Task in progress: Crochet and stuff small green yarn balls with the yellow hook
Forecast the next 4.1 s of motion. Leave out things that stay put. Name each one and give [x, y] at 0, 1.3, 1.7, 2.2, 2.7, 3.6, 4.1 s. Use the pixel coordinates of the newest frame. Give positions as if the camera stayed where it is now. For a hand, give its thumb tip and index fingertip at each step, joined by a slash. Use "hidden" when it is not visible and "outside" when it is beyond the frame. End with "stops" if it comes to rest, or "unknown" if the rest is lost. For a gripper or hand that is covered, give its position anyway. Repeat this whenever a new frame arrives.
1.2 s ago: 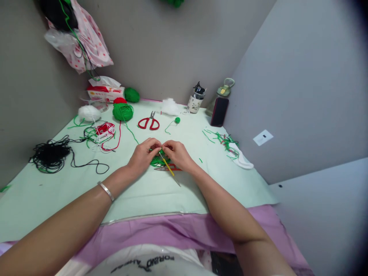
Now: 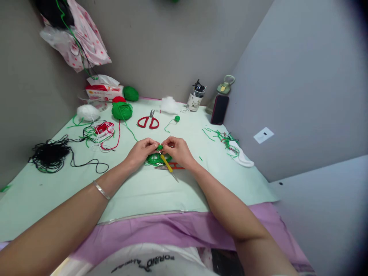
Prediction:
yellow crochet hook: [167, 163] [162, 163] [162, 163] [161, 162] [161, 162] [187, 141] [205, 165]
small green crochet piece: [160, 147] [158, 147] [156, 146] [154, 145] [156, 144] [164, 146] [176, 161]
orange thread snips: [174, 166] [174, 166] [176, 162] [170, 144] [164, 144] [177, 143] [188, 142]
right hand: [164, 147]/[163, 148] [170, 147]/[170, 148] [185, 167]/[182, 167] [172, 144]/[169, 151] [162, 142]/[160, 145] [170, 143]/[166, 143] [180, 161]/[180, 158]

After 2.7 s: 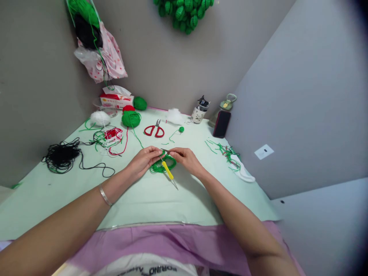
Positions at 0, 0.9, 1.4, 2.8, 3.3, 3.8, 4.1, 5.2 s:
yellow crochet hook: [168, 170] [197, 154] [213, 176] [280, 177] [259, 173] [242, 170] [211, 162] [235, 160]
small green crochet piece: [164, 153] [175, 156] [186, 171] [267, 172] [296, 177] [219, 162] [190, 157] [213, 151]
orange thread snips: [173, 153] [186, 154] [196, 155] stops
loose bundle of green yarn: [163, 164] [163, 164] hidden [172, 163] [155, 138] [155, 149] [160, 157] hidden
left hand: [161, 147]/[163, 147] [175, 156]/[174, 155] [189, 176]/[184, 174] [169, 159]/[173, 153] [162, 139]/[159, 140] [159, 145]/[156, 146] [166, 153]/[162, 156] unknown
right hand: [171, 152]/[167, 154] [181, 154]/[177, 154] [191, 171]/[191, 168] [264, 170]/[268, 170] [293, 176]/[302, 178] [223, 161]/[223, 158] [186, 157]/[188, 155] [215, 149]/[214, 148]

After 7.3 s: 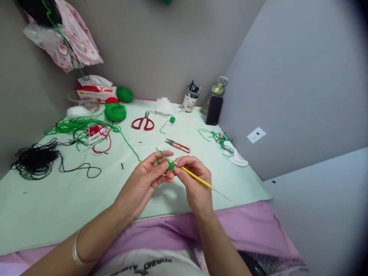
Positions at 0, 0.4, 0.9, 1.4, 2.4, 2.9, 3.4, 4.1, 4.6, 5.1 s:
yellow crochet hook: [197, 178] [202, 172] [203, 169] [204, 164] [208, 184] [195, 190] [205, 168] [208, 192] [208, 166] [213, 181]
small green crochet piece: [171, 166] [171, 167] [174, 171] [172, 171] [168, 170] [172, 173] stops
left hand: [173, 162]/[174, 155] [173, 164]/[175, 155] [174, 166]/[174, 156] [173, 164]/[175, 159] [172, 167]/[175, 159] [174, 168]/[177, 158] [173, 168]/[175, 159] [171, 169]/[172, 159] stops
right hand: [174, 168]/[178, 167] [182, 168]/[179, 165] [186, 166]/[182, 163] [192, 162]/[184, 165] [185, 176]/[176, 172] [181, 174]/[171, 169] [189, 165]/[181, 166] [187, 180]/[177, 177] [198, 163]/[189, 167] [191, 174]/[181, 174]

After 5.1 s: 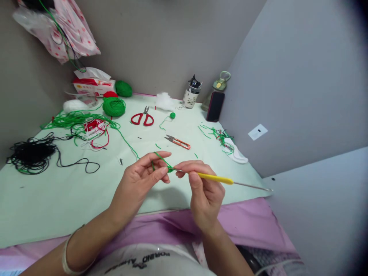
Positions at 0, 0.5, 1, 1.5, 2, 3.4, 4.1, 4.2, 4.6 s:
yellow crochet hook: [214, 178] [186, 205] [194, 192] [207, 166] [210, 181] [213, 167] [212, 178] [206, 194] [184, 208]
left hand: [168, 165]/[170, 153] [174, 168]/[175, 154] [176, 165]/[176, 152] [174, 169]/[176, 154] [171, 169]/[172, 153] [171, 167]/[173, 154] [173, 170]/[174, 154] stops
right hand: [191, 171]/[180, 171] [176, 179]/[165, 172] [178, 172]/[170, 168] [187, 162]/[179, 163] [188, 174]/[177, 172] [192, 164]/[183, 165] [189, 174]/[178, 173] [183, 181]/[172, 177] [177, 181]/[165, 175]

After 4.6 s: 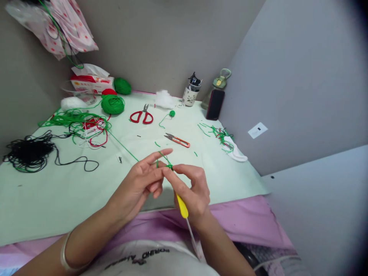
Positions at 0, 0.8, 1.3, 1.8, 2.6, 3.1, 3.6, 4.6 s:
yellow crochet hook: [182, 205] [213, 166] [205, 161] [194, 192] [204, 163] [207, 162] [192, 198] [200, 162]
right hand: [175, 178]/[163, 172] [190, 163]/[180, 163] [192, 160]/[181, 163] [178, 174]/[169, 168] [188, 161]/[180, 162] [194, 161]/[183, 164] [177, 178]/[167, 173] [188, 160]/[179, 162]

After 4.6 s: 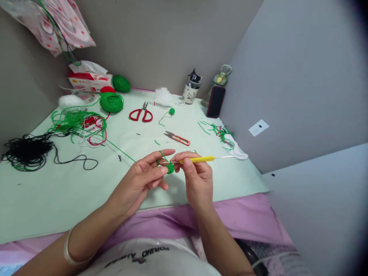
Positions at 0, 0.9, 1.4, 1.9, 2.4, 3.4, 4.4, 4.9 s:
yellow crochet hook: [200, 159] [208, 181] [213, 169] [212, 176] [196, 191] [211, 168] [202, 163] [209, 166]
small green crochet piece: [170, 168] [167, 167] [168, 167] [168, 167] [170, 168] [163, 164] [168, 165] [166, 166]
left hand: [170, 166]/[173, 151] [169, 168]/[165, 146] [168, 166]/[168, 149] [168, 166]/[168, 150] [173, 166]/[168, 145] [165, 162]/[168, 149] [172, 164]/[172, 151] [168, 163]/[169, 152]
right hand: [187, 157]/[178, 160] [187, 172]/[175, 173] [193, 165]/[182, 167] [189, 170]/[179, 170] [176, 172]/[166, 167] [192, 164]/[183, 164] [184, 160]/[176, 159] [189, 164]/[178, 164]

